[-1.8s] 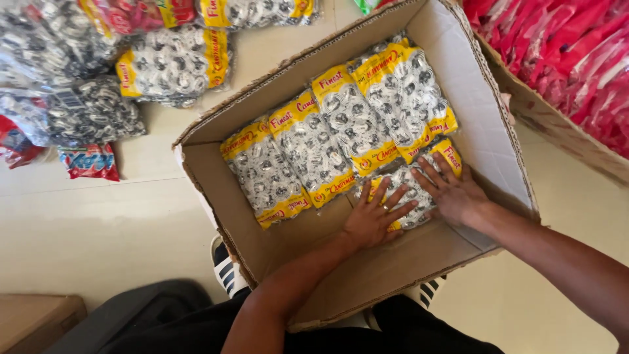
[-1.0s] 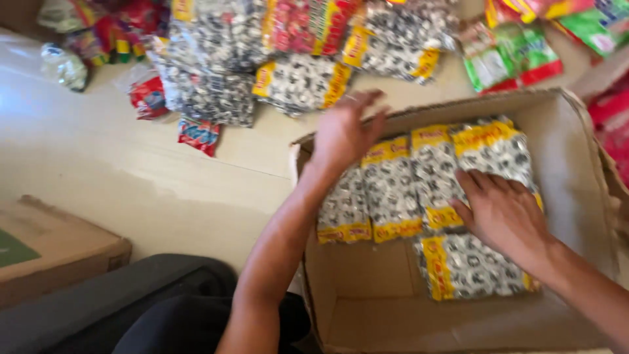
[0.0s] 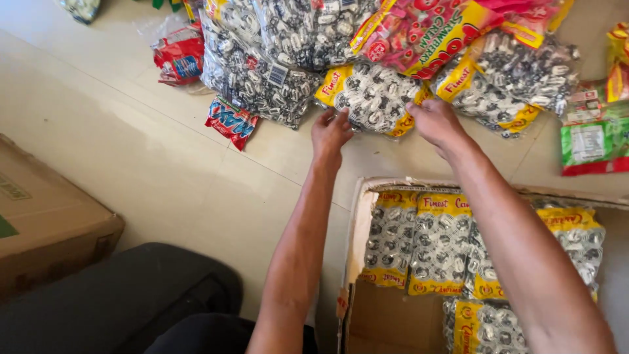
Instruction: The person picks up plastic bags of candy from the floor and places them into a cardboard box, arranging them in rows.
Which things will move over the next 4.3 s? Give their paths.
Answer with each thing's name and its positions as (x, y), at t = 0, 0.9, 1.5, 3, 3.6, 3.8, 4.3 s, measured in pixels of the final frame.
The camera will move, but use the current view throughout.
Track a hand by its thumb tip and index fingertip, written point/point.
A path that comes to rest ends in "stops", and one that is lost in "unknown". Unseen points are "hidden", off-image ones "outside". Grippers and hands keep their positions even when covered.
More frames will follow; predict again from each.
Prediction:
yellow-edged bag of black-and-white candies: (374, 97) (371, 128) outside (427, 333) (427, 336) (426, 334) outside
left hand: (346, 110)/(340, 110) (368, 122)/(358, 116) (520, 218)/(553, 160) (419, 332)/(393, 309) (417, 313)/(416, 307) (406, 312)/(406, 304) (488, 298)/(488, 269)
right hand: (407, 104)/(410, 116) (381, 126)/(393, 92) (598, 221)/(598, 141) (462, 350)/(463, 328) outside/(423, 333) outside/(427, 331) outside/(454, 322)

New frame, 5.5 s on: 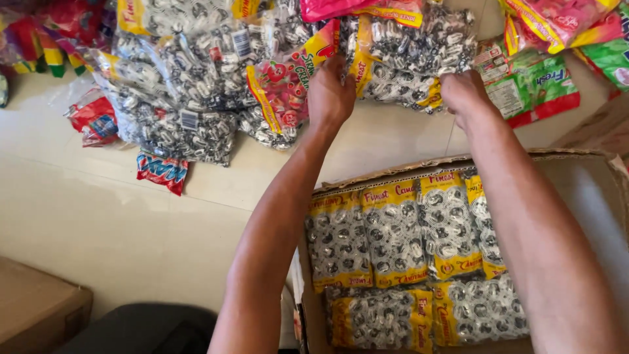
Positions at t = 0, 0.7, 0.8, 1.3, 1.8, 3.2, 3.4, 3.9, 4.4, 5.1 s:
yellow-edged bag of black-and-white candies: (398, 85) (396, 94) (396, 94) (394, 95) (399, 93) (400, 92) (392, 75) (621, 150) (510, 267) (514, 210)
left hand: (349, 77)/(342, 72) (359, 92)/(342, 65) (362, 92)/(345, 70) (356, 102)/(342, 83) (353, 104)/(346, 95) (374, 98)/(370, 92) (379, 85)/(374, 91) (490, 48)/(479, 39) (476, 230)/(462, 213) (478, 180)/(457, 171)
right hand: (442, 72)/(438, 79) (433, 89)/(432, 93) (430, 94)/(427, 99) (419, 102)/(422, 97) (416, 112)/(438, 90) (379, 136)/(398, 81) (373, 134)/(411, 53) (489, 171)/(510, 88) (484, 238)/(479, 219) (518, 205)/(527, 182)

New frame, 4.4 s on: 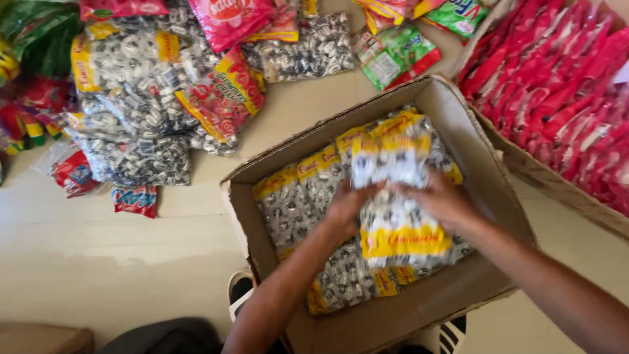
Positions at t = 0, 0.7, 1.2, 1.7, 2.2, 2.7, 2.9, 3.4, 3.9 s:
yellow-edged bag of black-and-white candies: (398, 199) (432, 152) (442, 141) (456, 118) (451, 108) (411, 188) stops
yellow-edged bag of black-and-white candies: (300, 49) (300, 49) (300, 49) (300, 49) (300, 49) (300, 49) (300, 49) (300, 49) (309, 70)
left hand: (383, 183)/(380, 176) (392, 148)/(378, 147) (397, 150)/(394, 147) (422, 148)/(420, 120) (423, 145)/(421, 116) (412, 145)/(412, 119) (391, 119)/(387, 106) (291, 90)/(281, 87) (287, 95)/(274, 96)
right hand: (394, 189)/(392, 176) (421, 157)/(427, 138) (404, 199)/(410, 163) (398, 205)/(415, 167) (407, 207)/(414, 168) (394, 203)/(412, 160) (387, 189)/(397, 150) (347, 84)/(360, 58) (343, 85)/(371, 57)

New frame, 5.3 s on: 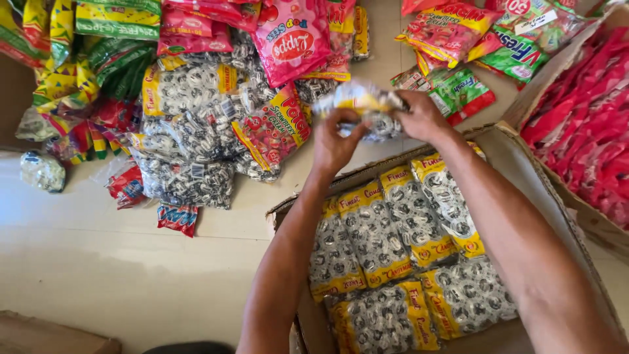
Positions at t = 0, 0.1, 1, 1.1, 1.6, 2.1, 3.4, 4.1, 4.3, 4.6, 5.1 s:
yellow-edged bag of black-and-white candies: (362, 108) (367, 97) (426, 215) (420, 225) (411, 239) (411, 218) (413, 227) stops
left hand: (368, 124)/(356, 119) (363, 112)/(327, 98) (403, 203)/(400, 184) (401, 215)/(396, 193) (391, 225)/(377, 219) (399, 208)/(363, 200) (430, 202)/(419, 177) (435, 209)/(432, 179) (426, 208)/(423, 184) (387, 167)/(387, 157) (253, 142)/(248, 140)
right hand: (385, 112)/(382, 101) (391, 90)/(384, 89) (439, 206)/(434, 183) (433, 204)/(429, 185) (423, 212)/(420, 203) (436, 182)/(430, 177) (421, 234)/(429, 197) (425, 237)/(441, 191) (433, 228)/(441, 195) (442, 207)/(445, 192) (329, 158)/(332, 139)

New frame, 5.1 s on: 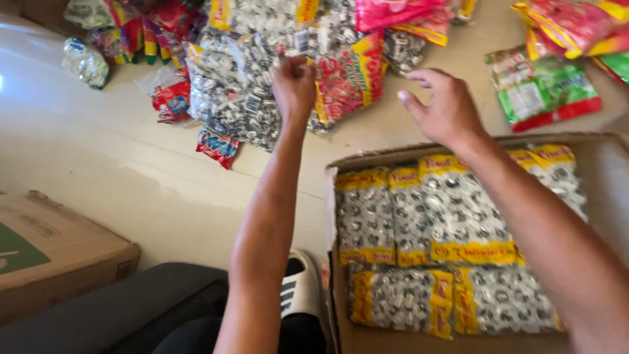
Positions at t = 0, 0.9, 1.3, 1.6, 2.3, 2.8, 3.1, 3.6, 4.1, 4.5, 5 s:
yellow-edged bag of black-and-white candies: (236, 110) (236, 110) (233, 113) (235, 104) (302, 102) (433, 140) (486, 96) (416, 202) (394, 193) stops
left hand: (311, 65)/(305, 63) (217, 131)/(212, 141) (228, 128)/(240, 133) (238, 111)/(237, 113) (262, 57)/(295, 44) (375, 117)/(401, 112) (440, 116)/(424, 83) (400, 186)/(404, 185) (370, 173)/(363, 164) (375, 167)/(366, 161) (422, 184)/(410, 152)
right hand: (401, 96)/(409, 76) (308, 119)/(312, 103) (276, 119)/(281, 97) (269, 134)/(279, 100) (342, 76)/(332, 52) (452, 95)/(456, 79) (504, 56)/(530, 18) (424, 190)/(420, 174) (407, 164)/(411, 154) (414, 160)/(416, 148) (418, 163)/(411, 149)

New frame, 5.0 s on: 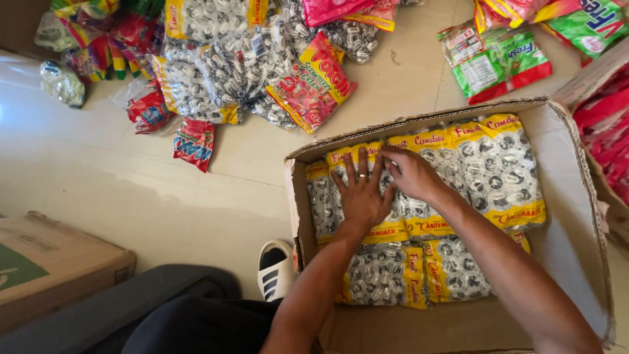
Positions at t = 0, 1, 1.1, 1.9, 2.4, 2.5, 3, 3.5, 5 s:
yellow-edged bag of black-and-white candies: (368, 195) (348, 196) stops
yellow-edged bag of black-and-white candies: (244, 64) (244, 64) (244, 64) (251, 78) (258, 78) (246, 89) (322, 151) (361, 202) (353, 191)
left hand: (393, 185)/(378, 154) (327, 126)/(321, 113) (298, 98)/(294, 93) (241, 74)/(221, 74) (259, 97)/(255, 88) (267, 127)/(268, 116) (294, 214)/(259, 170) (347, 248)/(344, 216) (340, 195)/(320, 186)
right hand: (387, 164)/(380, 151) (334, 124)/(335, 120) (307, 113)/(307, 110) (267, 91)/(270, 84) (280, 50)/(252, 60) (289, 55)/(263, 63) (340, 184)/(328, 156) (441, 127)/(381, 128) (359, 196)/(353, 178)

